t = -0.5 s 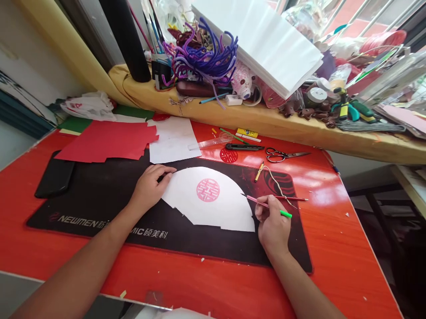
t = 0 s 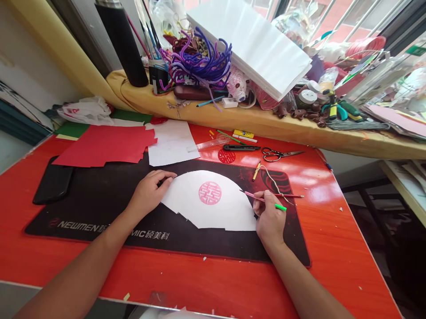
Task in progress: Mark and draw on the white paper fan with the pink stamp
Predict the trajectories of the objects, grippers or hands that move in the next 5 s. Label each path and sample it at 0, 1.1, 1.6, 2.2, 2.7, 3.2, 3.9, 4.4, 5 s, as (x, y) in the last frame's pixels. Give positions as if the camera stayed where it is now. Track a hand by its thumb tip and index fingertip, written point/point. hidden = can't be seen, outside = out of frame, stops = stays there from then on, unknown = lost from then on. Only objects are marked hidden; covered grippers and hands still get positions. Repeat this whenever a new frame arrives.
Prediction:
pink pen with green cap: (264, 201) (273, 186) stops
left hand: (171, 178)/(176, 177) (192, 255)/(193, 242) unknown
right hand: (266, 189)/(256, 197) (275, 174)/(267, 180) (275, 176)/(265, 182) stops

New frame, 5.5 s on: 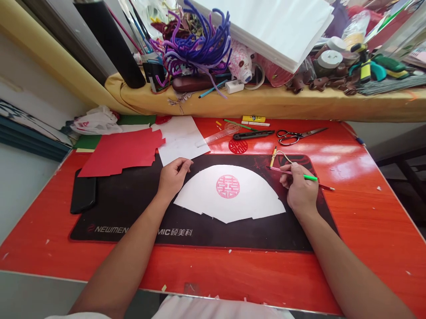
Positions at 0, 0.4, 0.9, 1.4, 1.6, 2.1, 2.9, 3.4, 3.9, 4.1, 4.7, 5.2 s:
pink pen with green cap: (292, 174) (278, 175) (245, 175) (239, 176) (237, 178) (236, 180) stops
left hand: (188, 161)/(192, 164) (195, 168)/(197, 166) (199, 171)/(199, 172) stops
right hand: (292, 160)/(282, 169) (276, 164)/(267, 174) (240, 163)/(237, 181) (235, 166)/(234, 183) (232, 171)/(229, 185) (230, 173)/(228, 186) (230, 175)/(228, 189) (229, 175)/(230, 190) (230, 176)/(230, 192) (230, 175)/(231, 192) (229, 176)/(230, 191) (229, 176)/(229, 189)

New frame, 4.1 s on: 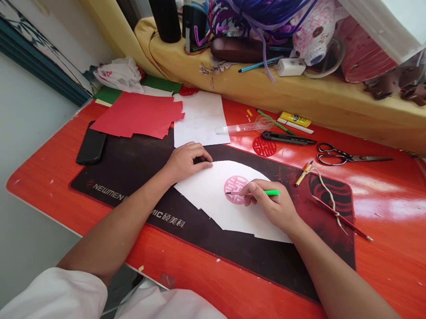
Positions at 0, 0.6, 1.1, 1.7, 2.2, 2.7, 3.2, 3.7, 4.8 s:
right hand: (249, 183)/(241, 200) (247, 183)/(240, 199) (247, 182)/(240, 195) (247, 181)/(239, 191) (246, 181)/(239, 194) (247, 182)/(240, 197) (249, 183)/(243, 201) (248, 183)/(240, 199) (247, 183)/(240, 198)

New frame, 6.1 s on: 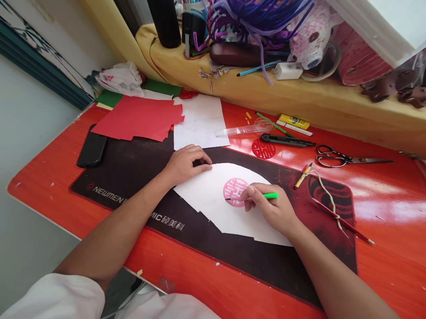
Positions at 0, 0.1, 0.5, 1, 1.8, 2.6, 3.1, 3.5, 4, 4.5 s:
pink pen with green cap: (252, 198) (252, 198) (252, 198) (252, 197) (250, 195) (250, 194) (250, 192) (250, 192) (250, 191) (261, 189)
right hand: (247, 187)/(240, 204) (247, 187)/(240, 204) (248, 187)/(241, 205) (247, 186)/(240, 204) (245, 186)/(238, 200) (245, 185)/(239, 199) (245, 183)/(237, 195) (245, 184)/(237, 196) (246, 183)/(238, 194) (260, 178)/(248, 190)

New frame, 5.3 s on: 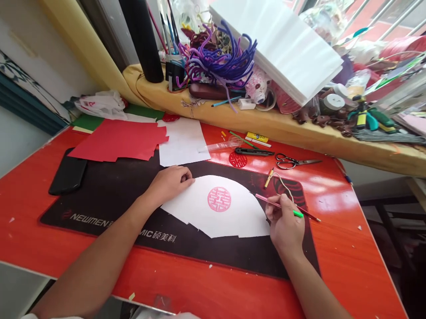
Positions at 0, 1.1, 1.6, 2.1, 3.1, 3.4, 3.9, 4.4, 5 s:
white paper fan with pink stamp: (217, 206) (220, 213) (228, 215) (227, 217) (218, 221) stops
pink pen with green cap: (278, 206) (281, 192) (276, 179) (258, 219) (234, 218) (233, 217) (233, 214) stops
left hand: (192, 179)/(188, 182) (195, 189)/(183, 194) (201, 203)/(188, 208) (204, 191)/(204, 196) (200, 190)/(194, 194) stops
right hand: (282, 192)/(270, 201) (286, 179)/(272, 186) (286, 168)/(271, 175) (269, 212)/(252, 218) (235, 214)/(222, 215) (233, 213)/(221, 214) (233, 210)/(222, 212) (233, 210)/(222, 212) (230, 211)/(219, 212)

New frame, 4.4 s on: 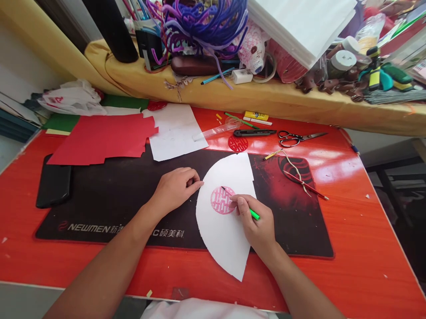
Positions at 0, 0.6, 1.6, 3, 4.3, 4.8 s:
pink pen with green cap: (240, 203) (237, 204) (235, 204) (233, 208) stops
right hand: (240, 198)/(228, 201) (236, 200)/(225, 203) (234, 201)/(224, 203) (231, 205)/(222, 209) (229, 206)/(220, 212) (230, 207)/(220, 213)

